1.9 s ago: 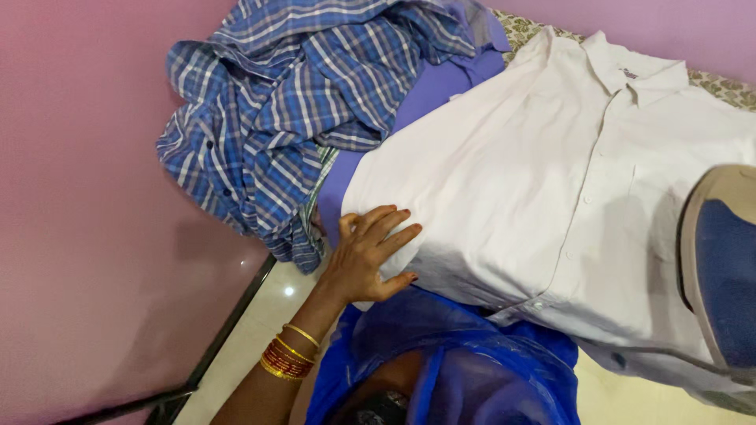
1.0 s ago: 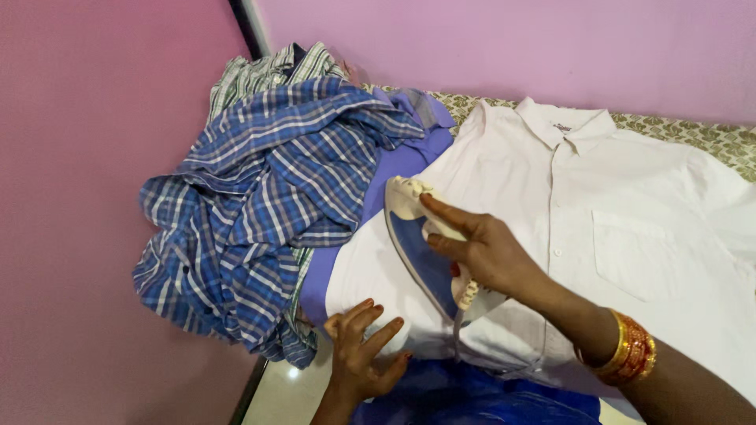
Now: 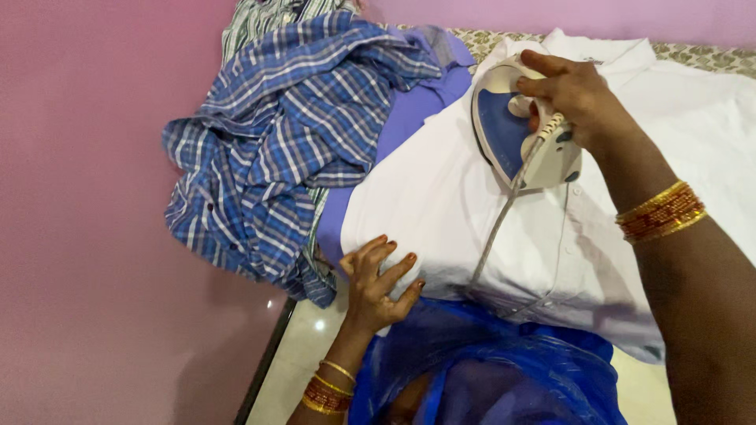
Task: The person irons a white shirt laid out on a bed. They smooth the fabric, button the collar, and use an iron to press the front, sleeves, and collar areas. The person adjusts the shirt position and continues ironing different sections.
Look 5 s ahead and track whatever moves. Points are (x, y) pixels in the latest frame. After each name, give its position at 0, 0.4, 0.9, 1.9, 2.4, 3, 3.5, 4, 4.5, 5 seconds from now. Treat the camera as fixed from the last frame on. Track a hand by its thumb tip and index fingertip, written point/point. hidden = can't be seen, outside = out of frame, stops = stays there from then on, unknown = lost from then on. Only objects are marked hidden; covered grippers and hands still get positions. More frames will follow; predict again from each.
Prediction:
blue and cream steam iron: (523, 128) (512, 186) (449, 265) (547, 165) (555, 224) (558, 131) (556, 143) (548, 139) (537, 86) (499, 181)
white button-up shirt: (567, 201) (567, 201) (567, 201) (567, 201) (608, 213) (582, 210) (582, 210) (570, 206) (566, 180) (572, 186)
left hand: (420, 283)/(414, 259) (416, 282)/(415, 257) (403, 304)/(419, 282) (419, 281)/(405, 251) (346, 232)/(328, 204) (453, 169)/(447, 141) (446, 128)/(434, 111) (442, 76)/(438, 79) stops
right hand: (520, 90)/(522, 62) (509, 148)/(501, 117) (442, 261)/(423, 213) (546, 122)/(546, 89) (556, 192)/(558, 152) (560, 83)/(569, 61) (558, 91)/(566, 65) (553, 96)/(555, 72) (543, 32)/(553, 14) (509, 139)/(509, 108)

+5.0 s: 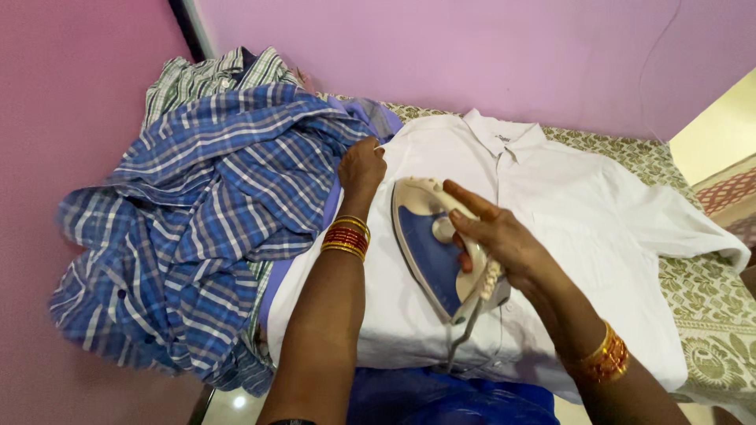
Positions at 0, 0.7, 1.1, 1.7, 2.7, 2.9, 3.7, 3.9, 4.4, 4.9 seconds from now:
blue and cream steam iron: (444, 248) (462, 177) (475, 188) (489, 275) (477, 282) (459, 291) (406, 282) (408, 322) (448, 320) (474, 267)
white button-up shirt: (501, 248) (497, 246) (500, 248) (510, 265) (508, 251) stops
left hand: (381, 150)/(376, 150) (381, 153)/(375, 155) (382, 151)/(376, 153) (392, 172)/(384, 149) (334, 248)/(333, 247) (358, 263)/(331, 251) (350, 270)/(344, 263) (347, 274)/(342, 265) (347, 275)/(342, 266) (343, 291)/(345, 283)
right hand: (451, 212)/(445, 185) (459, 139)/(469, 120) (478, 148)/(485, 130) (503, 237)/(503, 209) (486, 272)/(478, 228) (467, 302)/(460, 246) (394, 274)/(396, 214) (392, 332)/(392, 261) (445, 345)/(449, 273) (472, 257)/(483, 205)

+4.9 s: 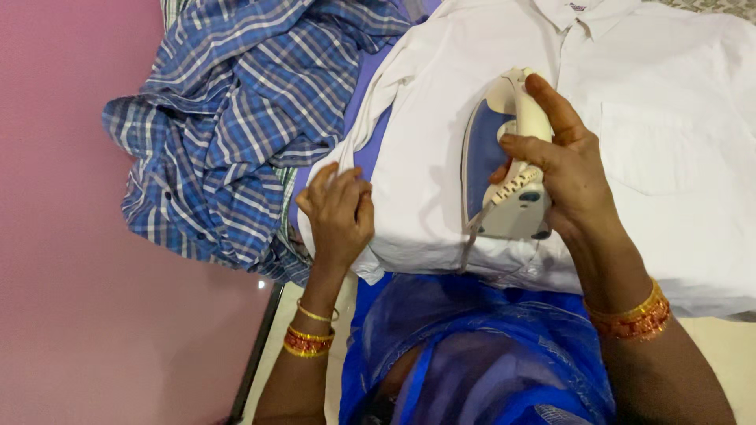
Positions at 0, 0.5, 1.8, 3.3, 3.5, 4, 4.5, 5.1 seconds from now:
blue and cream steam iron: (508, 159) (450, 214) (641, 283) (671, 164) (697, 188) (703, 121) (716, 70) (752, 53)
left hand: (366, 194)/(367, 185) (365, 224)/(374, 207) (535, 248)/(548, 222) (561, 265)/(561, 235) (578, 241)/(564, 224) (620, 97)/(624, 68) (618, 89)/(620, 66) outside
right hand: (505, 146)/(528, 79) (421, 258)/(436, 179) (651, 335)/(691, 251) (690, 153)/(708, 86) (714, 184)/(737, 115) (720, 104)/(743, 40) (735, 43)/outside outside

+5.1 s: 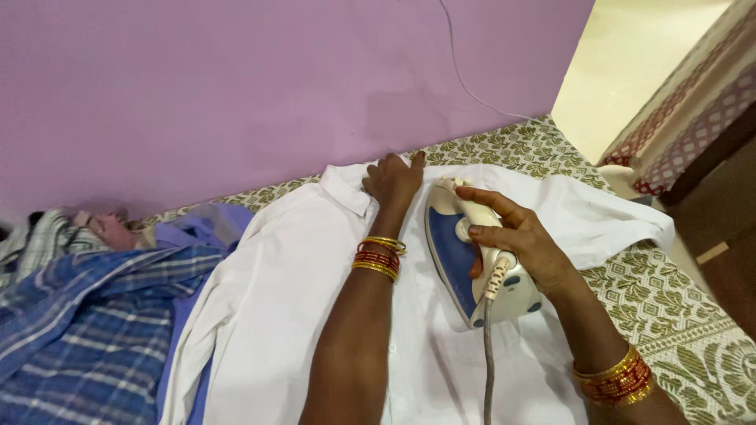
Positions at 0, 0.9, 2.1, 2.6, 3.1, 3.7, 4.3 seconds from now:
blue and cream steam iron: (477, 251) (450, 244) (487, 231) (493, 228) (494, 242) (523, 291) (565, 418)
left hand: (420, 159)/(396, 165) (406, 149)/(394, 155) (402, 156)/(391, 160) (394, 164)/(394, 153) (437, 270)/(431, 237) (441, 272)/(435, 243) (430, 275)/(420, 254)
right hand: (471, 232)/(457, 192) (472, 263)/(451, 200) (495, 232)/(483, 177) (485, 222)/(479, 163) (488, 224)/(488, 167) (528, 274)/(520, 217) (587, 423)/(563, 329)

